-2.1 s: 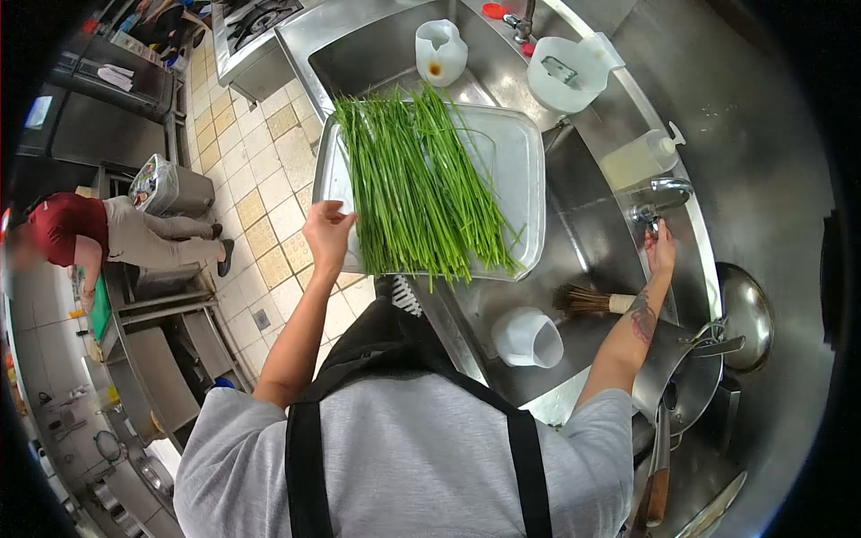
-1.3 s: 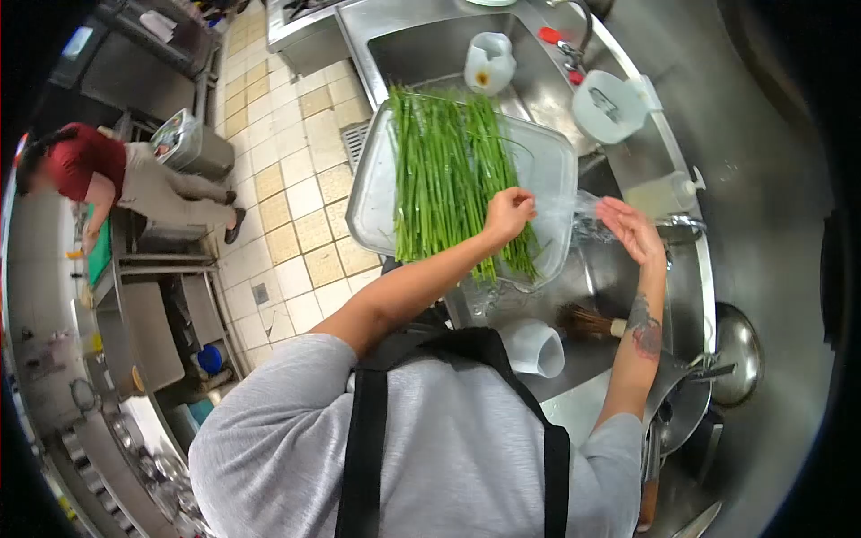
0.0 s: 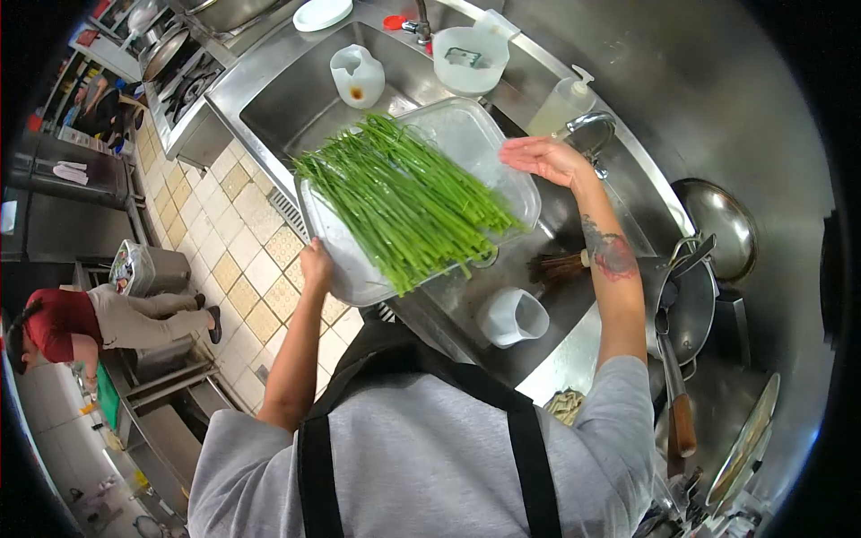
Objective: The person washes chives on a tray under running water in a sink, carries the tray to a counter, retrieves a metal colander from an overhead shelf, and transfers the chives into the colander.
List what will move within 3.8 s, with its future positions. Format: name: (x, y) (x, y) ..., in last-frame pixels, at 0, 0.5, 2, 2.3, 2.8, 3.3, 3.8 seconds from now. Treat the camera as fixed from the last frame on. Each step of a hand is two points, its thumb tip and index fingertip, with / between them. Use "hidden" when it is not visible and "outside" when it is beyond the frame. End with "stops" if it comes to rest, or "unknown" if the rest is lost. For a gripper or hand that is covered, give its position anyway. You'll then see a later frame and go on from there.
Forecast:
left hand: (315, 237)/(322, 252) (337, 243)/(344, 258) (324, 249)/(332, 263) (327, 251)/(328, 257) stops
right hand: (521, 146)/(507, 148) (516, 145)/(503, 148) (479, 175)/(474, 155) (476, 162)/(472, 140) (453, 192)/(445, 166) (459, 155)/(455, 132) (445, 190)/(452, 151)

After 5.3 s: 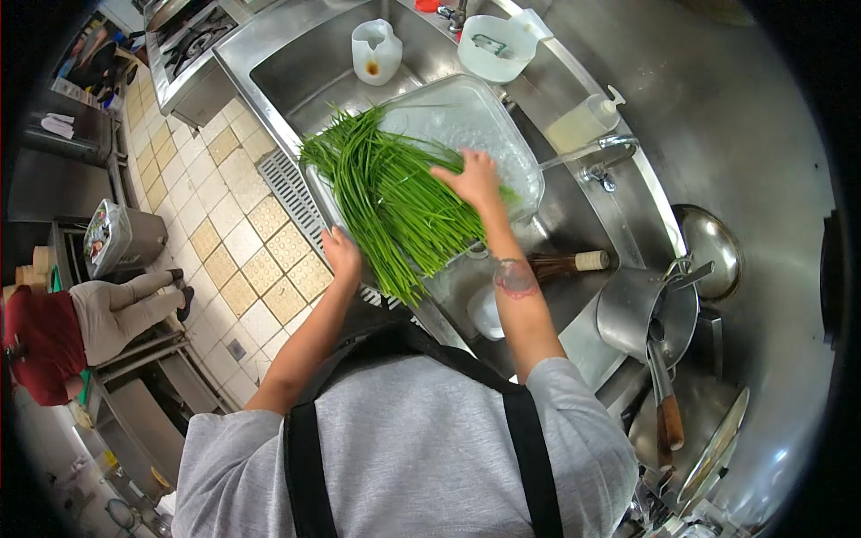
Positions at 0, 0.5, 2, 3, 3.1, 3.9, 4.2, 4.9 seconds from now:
right hand: (440, 172)/(467, 151) (474, 154)/(479, 136) (464, 187)/(466, 145) (464, 192)/(472, 139) (476, 179)/(481, 138) (391, 204)/(403, 169) (362, 240)/(379, 186) (409, 231)/(420, 182)

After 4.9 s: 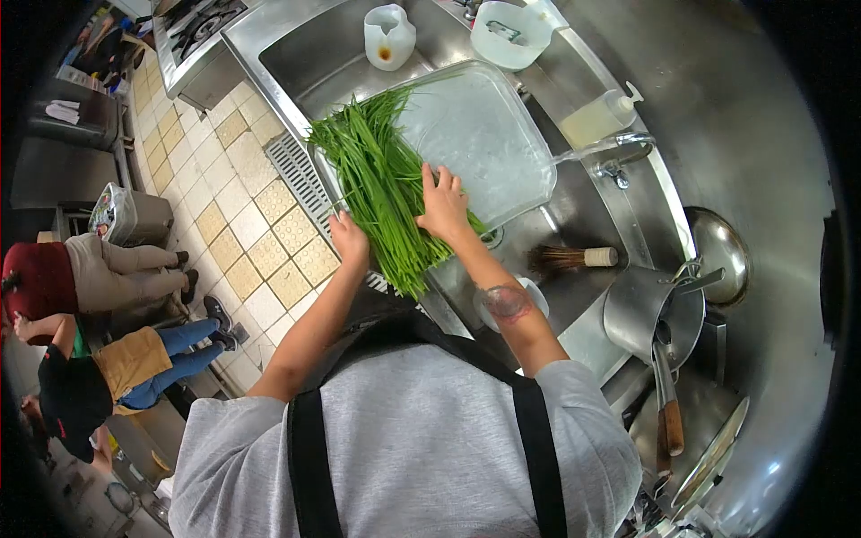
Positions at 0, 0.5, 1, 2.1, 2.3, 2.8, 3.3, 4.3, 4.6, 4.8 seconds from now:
bunch of green chives: (387, 190) (426, 175) (431, 170) stops
right hand: (418, 220)/(431, 170) (477, 164)/(477, 133) (461, 172)/(470, 135) (468, 152)/(469, 127) (488, 130)/(484, 109) (442, 201)/(441, 152) (475, 145)/(474, 137) (444, 182)/(453, 142) (439, 175)/(449, 134) (474, 124)/(475, 107)

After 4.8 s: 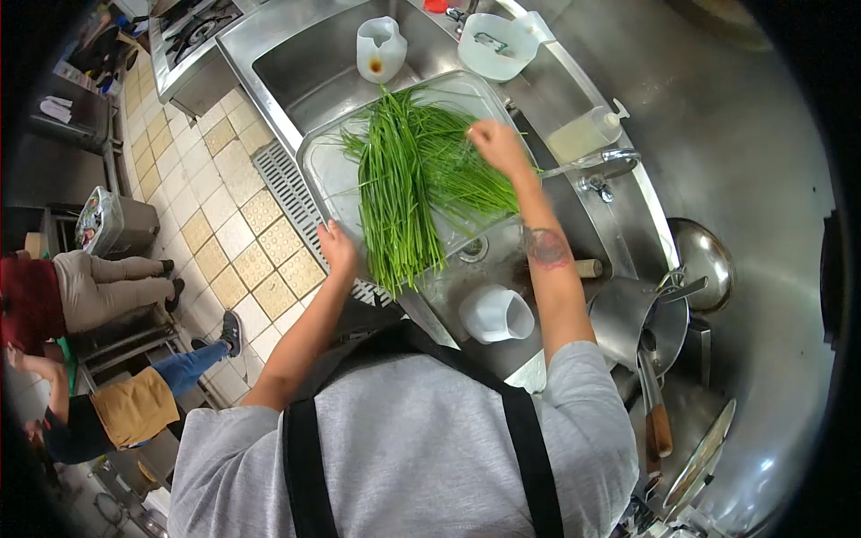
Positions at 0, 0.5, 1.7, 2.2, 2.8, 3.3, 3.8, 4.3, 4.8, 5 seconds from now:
right hand: (465, 140)/(466, 123) (517, 144)/(527, 135) (470, 194)/(466, 187) (443, 208)/(442, 201) (488, 194)/(486, 193) (523, 238)/(526, 228) (498, 213)/(495, 215) (466, 203)/(462, 195) (542, 225)/(546, 221) (520, 195)/(524, 184)

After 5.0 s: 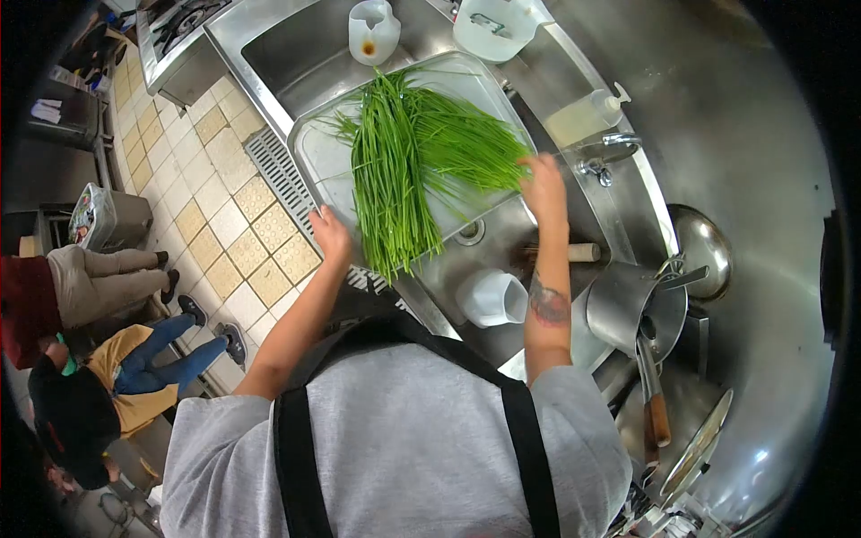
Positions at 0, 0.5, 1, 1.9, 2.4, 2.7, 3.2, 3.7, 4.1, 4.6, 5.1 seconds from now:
rectangular metal tray: (413, 157) (411, 158) (414, 158) (415, 159) (418, 161) (418, 156) (413, 155) (414, 158) (414, 153) (435, 152) (486, 194)
bunch of green chives: (414, 161) (415, 159) (415, 159) (416, 161) (417, 169) (402, 164) (408, 161) (409, 174) (410, 174) (426, 165) (469, 190)
left hand: (324, 206)/(322, 210) (325, 204)/(323, 208) (324, 206)/(323, 210) (323, 207)/(313, 204) (324, 208)/(314, 205) (322, 209)/(313, 206) (323, 210)/(313, 208) (323, 208)/(314, 210) (329, 210)/(331, 217) (369, 218)/(374, 214) (473, 271)/(466, 261)
right hand: (518, 178)/(522, 167) (484, 172)/(479, 169) (493, 181)/(486, 177) (454, 119)/(468, 96) (425, 143)/(454, 116) (478, 93)/(475, 86) (475, 112)/(480, 109) (404, 162)/(447, 134) (385, 199)/(434, 138) (409, 186)/(458, 137) (467, 207)/(495, 146)

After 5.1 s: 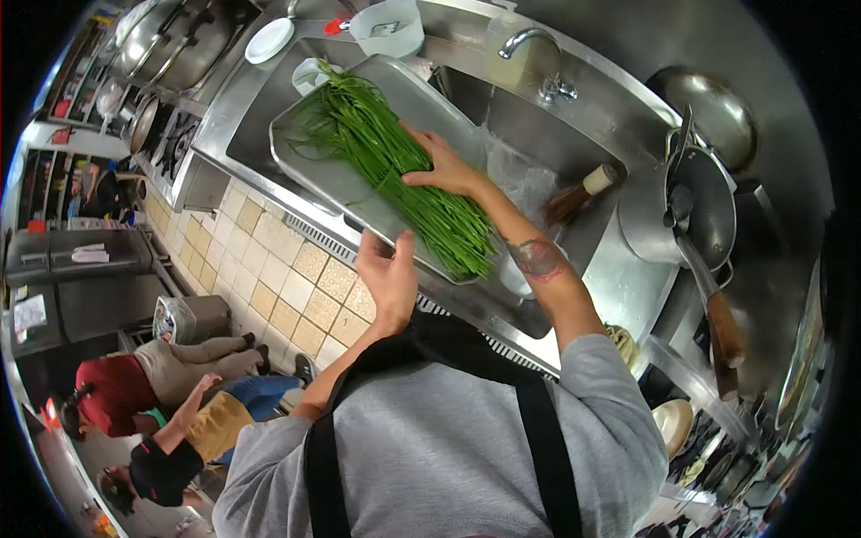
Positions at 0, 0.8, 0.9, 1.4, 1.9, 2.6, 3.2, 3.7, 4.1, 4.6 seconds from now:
rectangular metal tray: (383, 164) (337, 258) (330, 271) (284, 349) (254, 369) (253, 248) (252, 184) (242, 282) (255, 415) outside
bunch of green chives: (400, 169) hidden hidden hidden hidden (349, 161) (313, 158) (269, 235) (287, 340) (340, 535)
left hand: (407, 233)/(402, 227) (376, 289)/(362, 277) (371, 305)/(357, 292) (332, 378)/(321, 362) (283, 401)/(271, 369) (268, 282)/(264, 239) (260, 237)/(262, 235) (200, 314)/(201, 284) (213, 411)/(215, 390) outside
right hand: (403, 184)/(404, 123) (384, 233)/(382, 205) (372, 243)/(370, 216) (354, 268)/(354, 247) (380, 235)/(377, 218) (319, 147)/(320, 104) (299, 161)/(320, 94) (240, 249)/(288, 160) (257, 359)/(312, 288) outside

